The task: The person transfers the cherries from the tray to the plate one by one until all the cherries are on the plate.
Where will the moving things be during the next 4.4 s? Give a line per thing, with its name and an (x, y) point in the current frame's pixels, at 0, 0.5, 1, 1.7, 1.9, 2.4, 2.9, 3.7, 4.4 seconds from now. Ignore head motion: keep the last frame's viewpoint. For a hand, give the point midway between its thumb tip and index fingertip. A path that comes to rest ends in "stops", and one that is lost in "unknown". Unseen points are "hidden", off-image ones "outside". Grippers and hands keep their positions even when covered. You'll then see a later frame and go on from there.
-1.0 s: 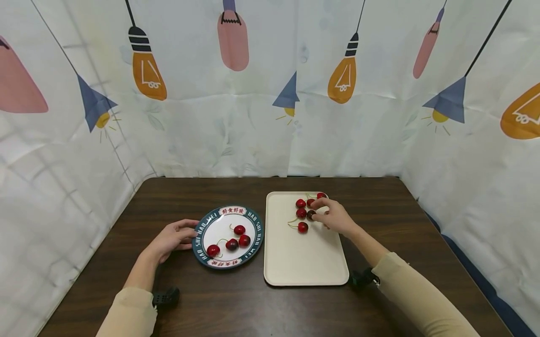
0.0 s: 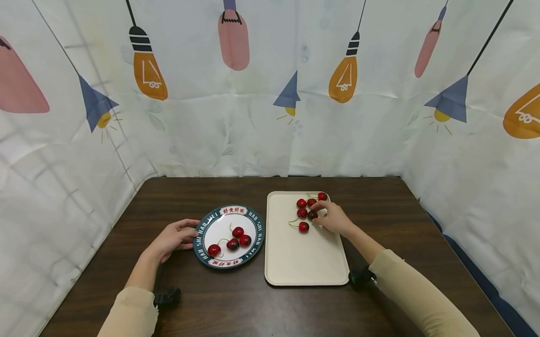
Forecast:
dark red cherry: (312, 215) (313, 213) (309, 210) (296, 211) (290, 213) (273, 219) (257, 225) (237, 232) (237, 231)
right hand: (304, 217) (305, 215) (300, 212) (287, 214) (281, 215) (263, 222) (246, 229) (226, 236) (226, 234)

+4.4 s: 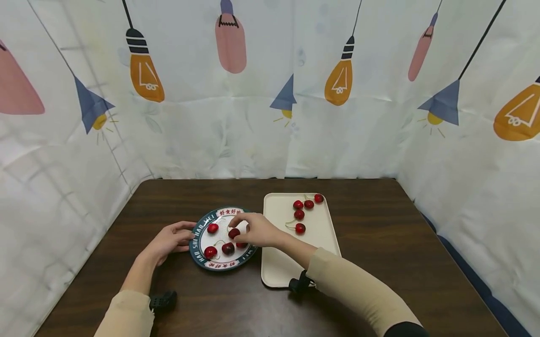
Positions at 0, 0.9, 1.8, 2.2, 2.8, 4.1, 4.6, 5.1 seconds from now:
red cherry: (300, 228) hidden (300, 229) (300, 229) (300, 229) (272, 225) (258, 227) (249, 230)
right hand: (223, 235) (271, 226) (290, 227) (290, 231) (290, 232) (261, 228) (247, 231) (241, 230)

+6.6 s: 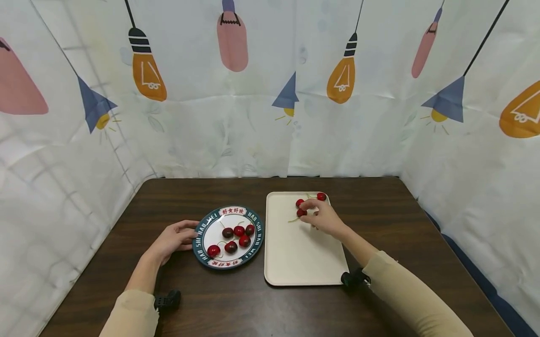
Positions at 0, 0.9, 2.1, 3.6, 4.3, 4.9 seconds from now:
red cherry: (301, 213) (301, 213) (293, 212) (248, 217) (234, 222) (226, 223)
right hand: (292, 215) (292, 216) (283, 214) (237, 220) (221, 225) (213, 226)

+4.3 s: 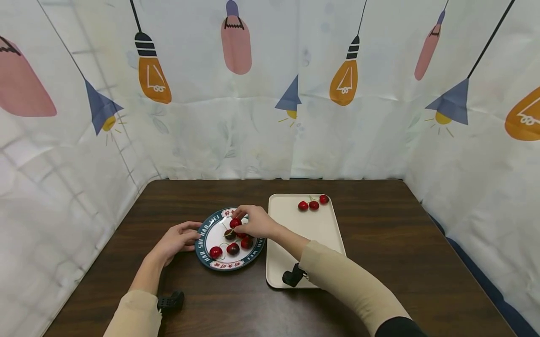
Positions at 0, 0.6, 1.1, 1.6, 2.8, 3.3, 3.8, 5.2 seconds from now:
red cherry: (324, 199) (324, 199) (324, 199) (324, 199) (324, 199) (323, 199) (323, 198) (312, 193)
right hand: (223, 226) (215, 227) (222, 224) (246, 219) (306, 199) (316, 196) (315, 198) (303, 194)

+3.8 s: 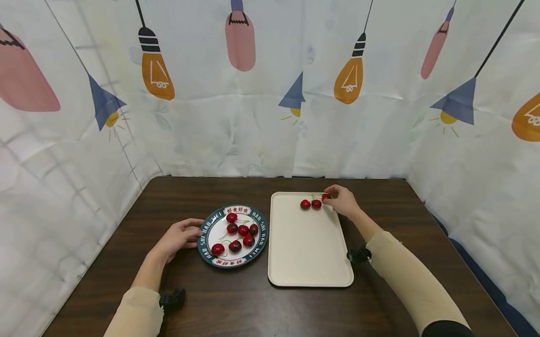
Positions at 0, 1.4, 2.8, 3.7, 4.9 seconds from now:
red cherry: (326, 197) (315, 191) (274, 208) (253, 217) (249, 222)
right hand: (317, 196) (306, 192) (263, 211) (241, 219) (259, 215)

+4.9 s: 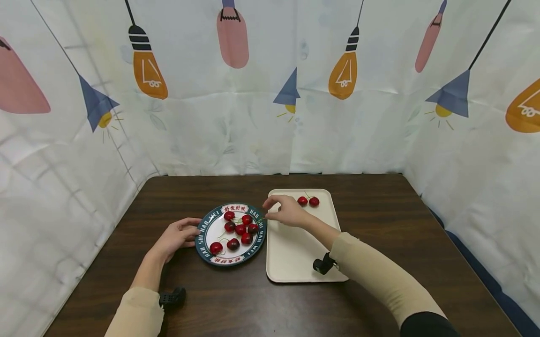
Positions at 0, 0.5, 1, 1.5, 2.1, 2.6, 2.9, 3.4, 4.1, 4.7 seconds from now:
red cherry: (314, 201) (314, 201) hidden hidden (314, 201) (312, 203) (311, 204) (313, 201) (306, 200) (295, 198)
red cherry: (302, 201) (302, 201) (302, 201) (302, 201) (302, 201) (302, 201) (302, 201) (300, 202) (296, 204) (291, 216)
right hand: (256, 213) (272, 213) (290, 210) (302, 206) (307, 201) (304, 205) (303, 206) (305, 203) (300, 202) (288, 201)

